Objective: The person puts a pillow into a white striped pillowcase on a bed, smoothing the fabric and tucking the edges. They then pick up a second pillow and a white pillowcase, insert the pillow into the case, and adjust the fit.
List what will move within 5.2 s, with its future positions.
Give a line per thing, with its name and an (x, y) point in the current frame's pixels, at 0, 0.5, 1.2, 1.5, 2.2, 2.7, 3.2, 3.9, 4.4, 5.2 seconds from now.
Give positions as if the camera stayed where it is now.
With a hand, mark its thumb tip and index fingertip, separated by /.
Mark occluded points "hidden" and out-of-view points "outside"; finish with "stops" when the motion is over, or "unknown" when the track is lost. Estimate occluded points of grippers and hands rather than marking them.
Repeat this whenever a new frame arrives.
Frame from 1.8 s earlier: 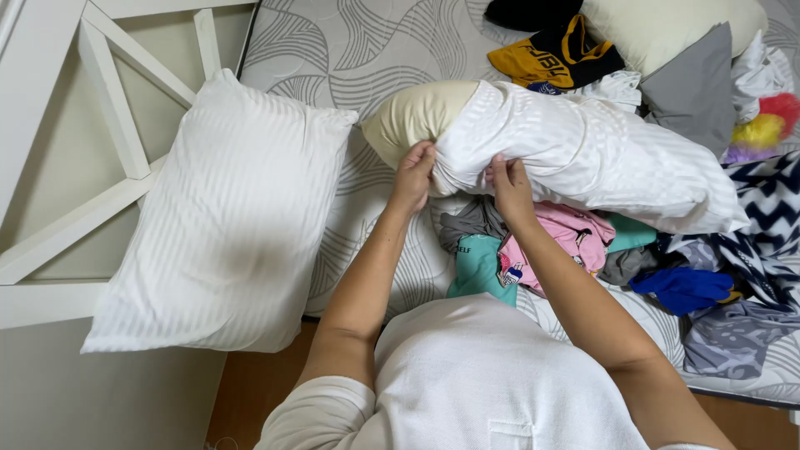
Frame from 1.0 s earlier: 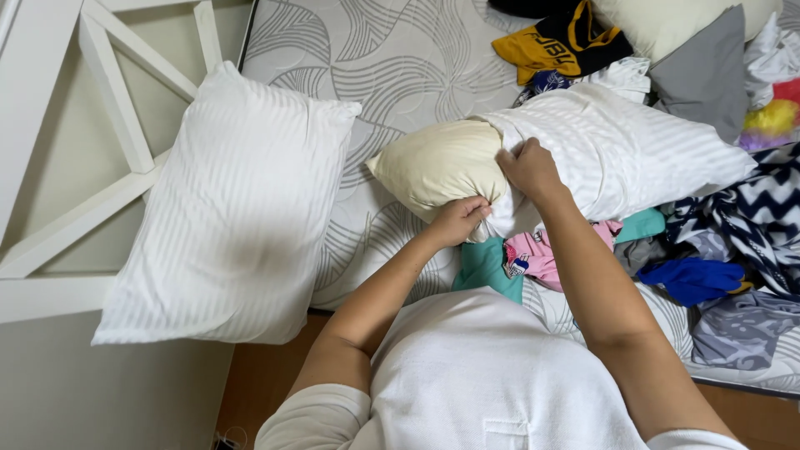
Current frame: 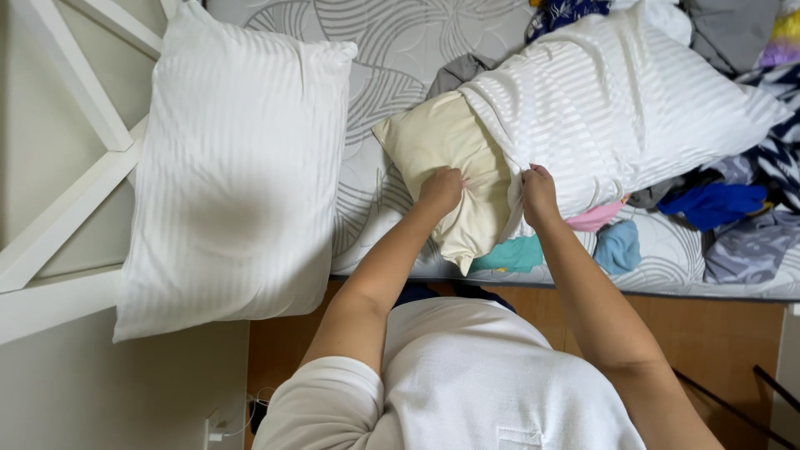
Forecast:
cream pillow: (444, 156) (427, 169) (425, 182) (422, 177) (437, 199) (441, 187) outside (415, 54) (422, 70) (443, 71)
white striped pillowcase: (612, 122) (598, 141) (601, 165) (590, 147) (586, 126) (601, 104) (634, 74) (604, 142) (620, 152) (634, 163)
left hand: (465, 186)/(454, 183) (480, 198)/(485, 191) (450, 181)/(476, 190) (435, 136)/(461, 152) (454, 134)/(452, 138) (460, 134)/(466, 133) (467, 81)/(473, 85) (459, 82)/(470, 101) (484, 131)/(486, 130) (497, 103)/(504, 118)
right hand: (524, 172)/(518, 166) (490, 225)/(480, 226) (482, 238)/(478, 237) (472, 209)/(474, 209) (482, 116)/(487, 136) (531, 96)/(541, 102) (632, 33)/(605, 71) (492, 96)/(498, 109) (493, 91)/(488, 96) (533, 84)/(497, 93)

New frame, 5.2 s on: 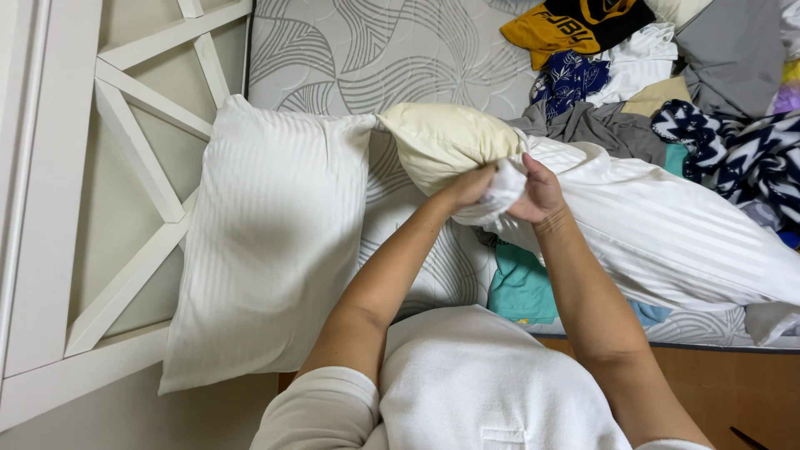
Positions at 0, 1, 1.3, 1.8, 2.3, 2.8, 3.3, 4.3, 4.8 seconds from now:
cream pillow: (444, 143) (406, 111) (406, 109) (403, 123) (378, 107) (423, 112) (425, 100) (413, 85) (443, 76)
white striped pillowcase: (638, 225) (619, 196) (617, 194) (616, 200) (592, 200) (623, 202) (612, 192) (609, 139) (628, 153)
left hand: (499, 167)/(507, 179) (433, 126)/(436, 122) (429, 124)/(430, 125) (459, 136)/(438, 131) (394, 119)/(392, 128) (538, 161)/(541, 140) (542, 129)/(538, 124) (526, 88)/(516, 77) (686, 77)/(678, 78)
right hand: (528, 154)/(494, 163) (532, 167)/(546, 151) (528, 160)/(529, 157) (486, 139)/(488, 139) (488, 164)/(487, 145) (560, 163)/(574, 140) (685, 222)/(659, 229) (618, 124)/(609, 135) (671, 158)/(666, 168)

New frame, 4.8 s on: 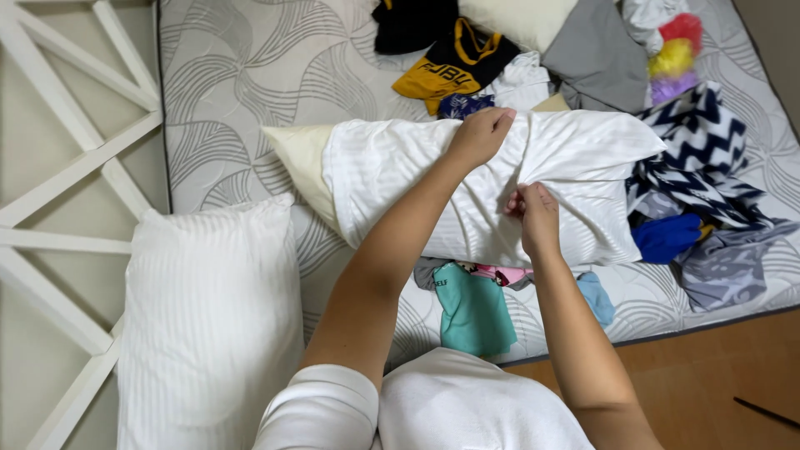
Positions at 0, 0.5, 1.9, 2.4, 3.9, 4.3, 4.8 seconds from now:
cream pillow: (302, 160) (304, 167) (305, 162) (293, 185) (279, 230) (268, 224) (281, 225)
white striped pillowcase: (490, 188) (493, 201) (490, 190) (486, 207) (449, 247) (446, 241) (469, 235)
left hand: (511, 115)/(510, 115) (556, 137)/(556, 136) (456, 162)/(460, 163) (413, 154)/(422, 152) (394, 265)/(400, 260) (365, 245)/(374, 245) (370, 237)/(373, 229)
right hand: (527, 184)/(524, 194) (614, 169)/(618, 162) (633, 149)/(627, 159) (462, 190)/(475, 184) (460, 228)/(468, 216) (470, 219)/(476, 207) (407, 237)/(421, 194)

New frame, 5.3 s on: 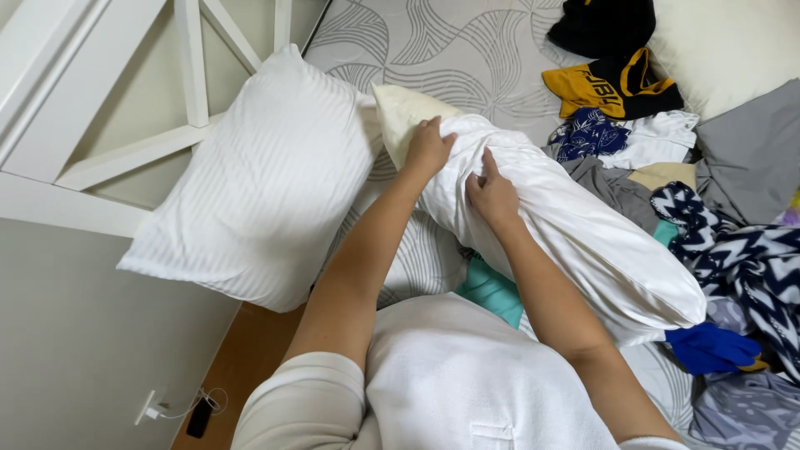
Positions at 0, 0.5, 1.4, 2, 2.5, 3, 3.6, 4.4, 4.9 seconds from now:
cream pillow: (402, 115) (404, 104) (408, 84) (405, 102) hidden hidden hidden hidden (390, 168)
white striped pillowcase: (556, 225) (544, 213) (544, 212) (548, 210) (541, 202) (537, 200) (540, 196) (545, 188) (538, 162)
left hand: (452, 131)/(442, 119) (406, 94)/(402, 87) (374, 103)/(379, 115) (394, 133)/(395, 136) (413, 102)/(399, 98) (414, 112)/(409, 112) (382, 92)/(382, 89) (387, 148)/(383, 160) (407, 118)/(400, 133)
right hand: (472, 175)/(487, 147) (471, 179)/(504, 164) (523, 169)/(526, 178) (529, 153)/(546, 153) (506, 157)/(518, 168) (502, 162)/(514, 173) (504, 160)/(517, 163) (487, 157)/(504, 137) (410, 158)/(420, 157)

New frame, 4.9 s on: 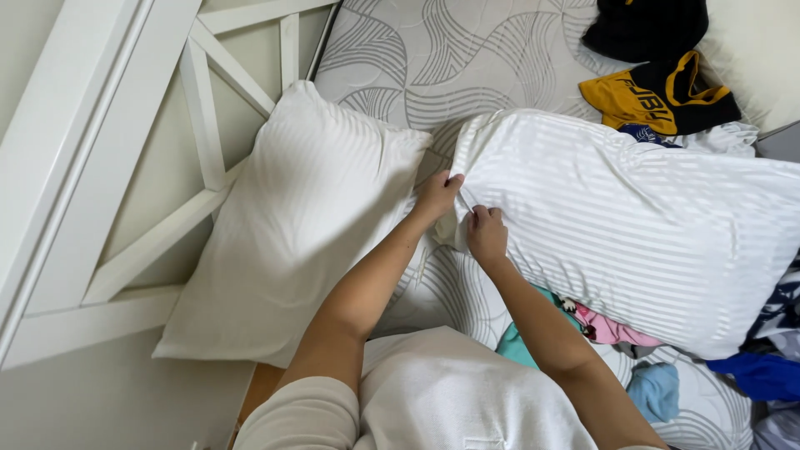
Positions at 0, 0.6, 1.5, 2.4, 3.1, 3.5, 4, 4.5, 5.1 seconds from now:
cream pillow: (444, 228) (448, 223) (439, 213) (447, 156) (443, 177) (440, 188) (453, 152) (447, 240) (491, 249)
white striped pillowcase: (619, 225) (598, 190) (580, 183) (580, 182) (581, 190) (590, 186) (633, 201) (671, 227) (668, 213)
left hand: (462, 175)/(452, 188) (483, 158)/(495, 166) (461, 146)/(460, 151) (467, 157)/(476, 168) (447, 171)/(438, 182) (462, 207)/(470, 207) (470, 176)/(497, 174) (484, 237)/(496, 237) (496, 247)/(503, 232)
right hand: (466, 216)/(475, 212) (511, 180)/(508, 184) (487, 165)/(486, 172) (472, 185)/(466, 194) (517, 250)/(509, 263) (527, 222)/(514, 238) (591, 213)/(585, 229) (573, 210)/(564, 227) (563, 208)/(546, 208)

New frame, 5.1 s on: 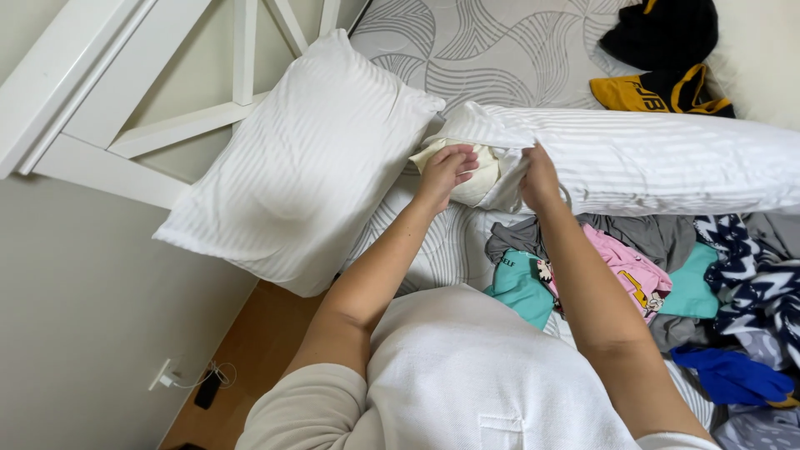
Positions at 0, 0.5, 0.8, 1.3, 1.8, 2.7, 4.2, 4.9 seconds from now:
cream pillow: (465, 172) (451, 155) (442, 146) (442, 148) (439, 148) hidden hidden hidden
white striped pillowcase: (625, 160) (621, 156) (622, 155) (616, 155) (622, 160) (579, 160) (659, 131) (527, 100)
left hand: (466, 158)/(475, 149) (476, 166)/(486, 159) (480, 159)/(488, 160) (466, 147)/(482, 163) (455, 141)/(471, 142) (385, 131)/(386, 147) (519, 166)/(517, 148) (443, 193)/(434, 186)
right hand: (535, 149)/(521, 150) (527, 147)/(513, 147) (519, 145)/(497, 148) (515, 128)/(492, 128) (514, 163)/(511, 166) (536, 144)/(515, 168) (680, 134)/(651, 147) (464, 100)/(462, 124)

